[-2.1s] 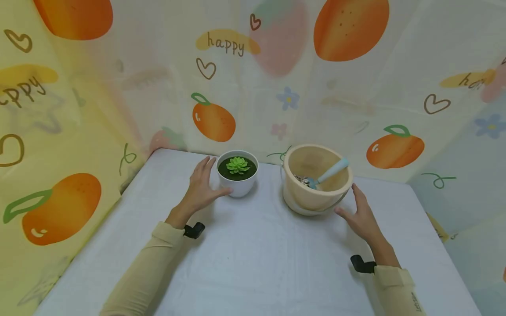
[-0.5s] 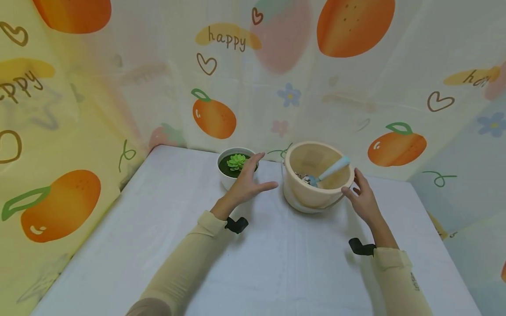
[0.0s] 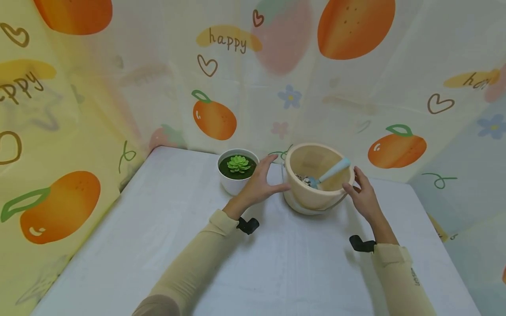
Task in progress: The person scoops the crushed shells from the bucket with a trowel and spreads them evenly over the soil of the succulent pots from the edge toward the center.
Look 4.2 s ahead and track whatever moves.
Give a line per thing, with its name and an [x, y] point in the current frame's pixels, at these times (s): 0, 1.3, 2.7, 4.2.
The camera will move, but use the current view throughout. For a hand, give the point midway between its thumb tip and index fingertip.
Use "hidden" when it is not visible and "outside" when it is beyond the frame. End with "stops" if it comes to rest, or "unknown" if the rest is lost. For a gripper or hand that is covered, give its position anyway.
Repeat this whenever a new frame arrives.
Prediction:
light blue trowel: [327, 175] [327, 174] [322, 167] [311, 166]
left hand: [279, 170] [289, 165] stops
right hand: [344, 173] [339, 162] [320, 159] [308, 155]

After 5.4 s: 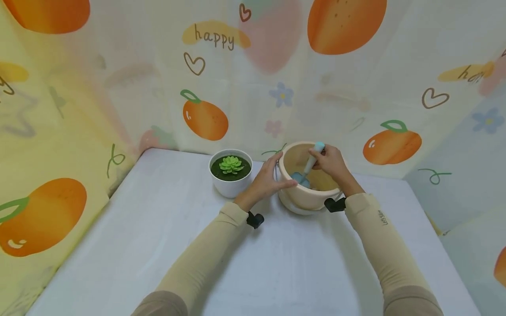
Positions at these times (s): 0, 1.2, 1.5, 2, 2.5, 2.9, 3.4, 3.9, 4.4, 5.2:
light blue trowel: [308, 168] [312, 165] [313, 164] [315, 163] [319, 163] [323, 162] [331, 158] stops
right hand: [304, 153] [312, 149] [315, 146] [319, 145] [326, 145] [336, 145] [348, 142] [351, 141] stops

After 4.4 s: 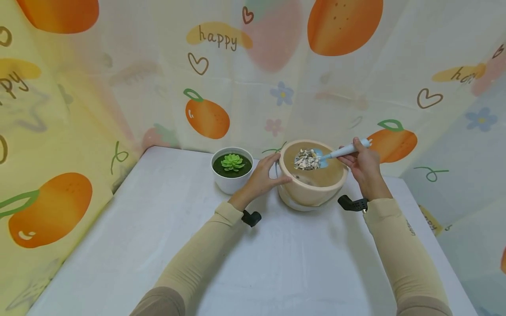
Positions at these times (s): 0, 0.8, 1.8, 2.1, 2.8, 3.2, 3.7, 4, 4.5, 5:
light blue trowel: [330, 155] [330, 152] [319, 146] [311, 144] [289, 142] [278, 142] [267, 142] [264, 142] [259, 143] [254, 145]
right hand: [348, 139] [350, 137] [338, 132] [332, 130] [310, 129] [299, 128] [288, 129] [284, 129] [278, 128] [273, 129]

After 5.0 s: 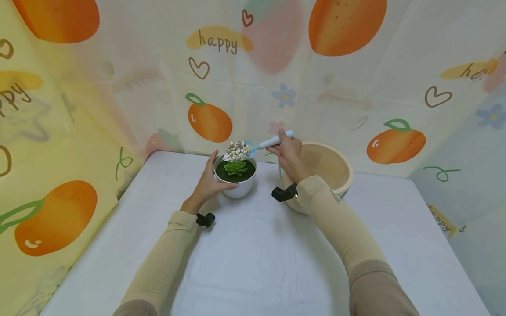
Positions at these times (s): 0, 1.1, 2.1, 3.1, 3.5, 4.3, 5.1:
light blue trowel: [257, 147] [246, 153] [243, 155] [240, 155] stops
right hand: [275, 131] [261, 136] [255, 139] [250, 138] [253, 137] [249, 137] [247, 138]

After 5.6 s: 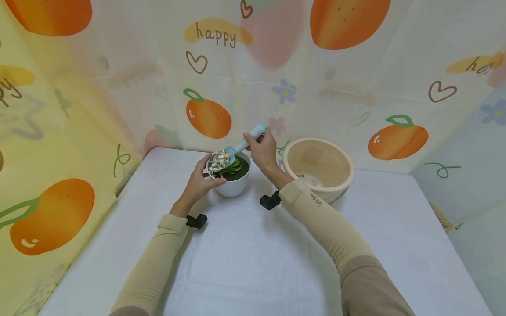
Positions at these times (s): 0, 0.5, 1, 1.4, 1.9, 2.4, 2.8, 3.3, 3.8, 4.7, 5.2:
right hand: [244, 134] [242, 134] [242, 135] [242, 135] [242, 134] [246, 133] [244, 134] [244, 136] [240, 137] [236, 136] [234, 137]

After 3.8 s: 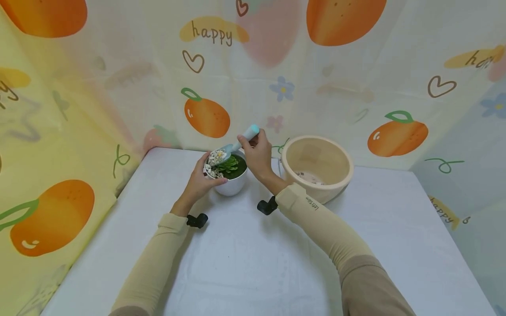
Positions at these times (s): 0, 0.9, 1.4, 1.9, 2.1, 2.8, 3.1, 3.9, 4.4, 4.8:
right hand: [238, 136] [233, 135] [232, 136] [230, 135] [231, 135] [229, 134] [228, 136] stops

